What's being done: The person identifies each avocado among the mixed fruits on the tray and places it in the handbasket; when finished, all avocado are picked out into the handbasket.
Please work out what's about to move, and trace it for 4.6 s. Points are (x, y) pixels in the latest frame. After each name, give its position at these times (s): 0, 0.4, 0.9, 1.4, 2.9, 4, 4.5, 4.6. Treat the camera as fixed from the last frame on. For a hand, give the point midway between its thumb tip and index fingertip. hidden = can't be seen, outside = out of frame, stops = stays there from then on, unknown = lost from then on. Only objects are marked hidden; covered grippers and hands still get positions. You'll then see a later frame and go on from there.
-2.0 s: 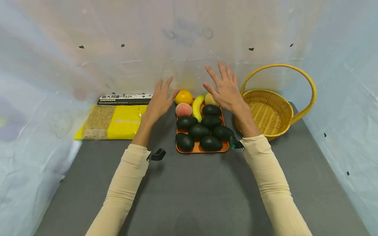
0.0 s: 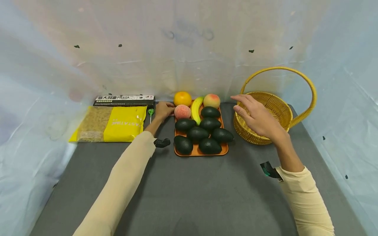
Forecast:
dark green avocado: (223, 136) (223, 136) (223, 136) (223, 136) (225, 133) (248, 107) (255, 100) (256, 97)
right hand: (231, 102) (223, 113) (221, 125) (219, 133) (222, 135) (247, 110) (253, 101) (254, 99)

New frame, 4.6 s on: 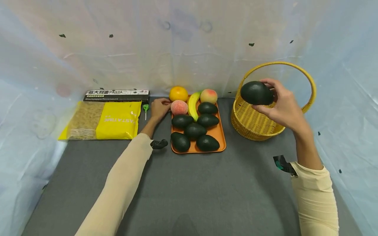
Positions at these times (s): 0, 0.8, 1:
dark green avocado: (257, 93) (262, 79) (262, 80)
right hand: (255, 95) (261, 81) (259, 80)

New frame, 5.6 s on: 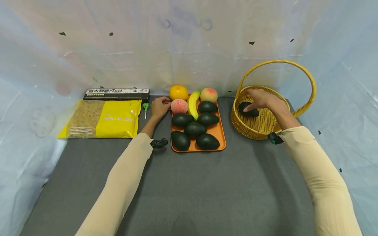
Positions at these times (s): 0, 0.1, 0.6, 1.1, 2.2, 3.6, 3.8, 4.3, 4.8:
dark green avocado: (207, 142) (207, 142) (207, 142) (207, 142) (207, 142) (209, 141) (210, 141) (213, 135) (215, 131)
right hand: (243, 101) (243, 101) (242, 103) (226, 117) (204, 141) (207, 143) (208, 143) (211, 135) (213, 132)

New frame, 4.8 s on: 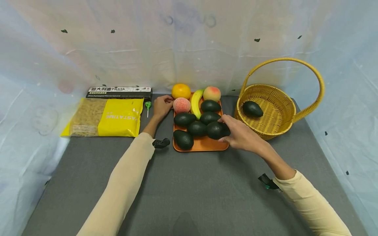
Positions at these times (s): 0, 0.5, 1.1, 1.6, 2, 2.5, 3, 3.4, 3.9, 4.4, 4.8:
dark green avocado: (218, 130) (232, 117) (253, 95) (263, 89) (263, 93) (261, 99) (258, 99) stops
right hand: (216, 132) (231, 119) (251, 95) (262, 88) (263, 90) (261, 100) (260, 102) (261, 100) (261, 97) (256, 88) (249, 90)

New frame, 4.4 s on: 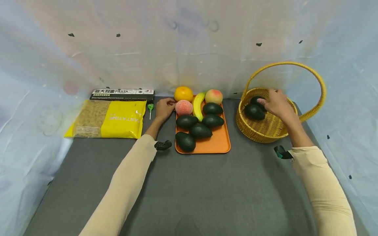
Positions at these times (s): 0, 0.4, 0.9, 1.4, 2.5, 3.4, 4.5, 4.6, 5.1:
dark green avocado: (185, 142) (185, 142) (185, 142) (185, 142) (185, 142) (185, 141) (188, 133) (190, 130) (198, 124)
right hand: (258, 91) (251, 93) (237, 97) (214, 111) (180, 139) (177, 142) (183, 136) (185, 133) (192, 127)

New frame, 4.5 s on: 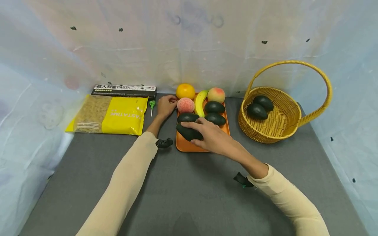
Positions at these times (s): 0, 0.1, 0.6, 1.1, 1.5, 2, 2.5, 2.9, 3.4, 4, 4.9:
dark green avocado: (190, 132) (192, 129) (200, 123) (217, 108) (235, 100) (253, 92) (266, 88) (275, 89) (281, 97) (282, 105) (280, 111)
right hand: (184, 134) (186, 131) (194, 125) (211, 111) (229, 102) (247, 94) (262, 88) (271, 87) (280, 94) (280, 103) (281, 109)

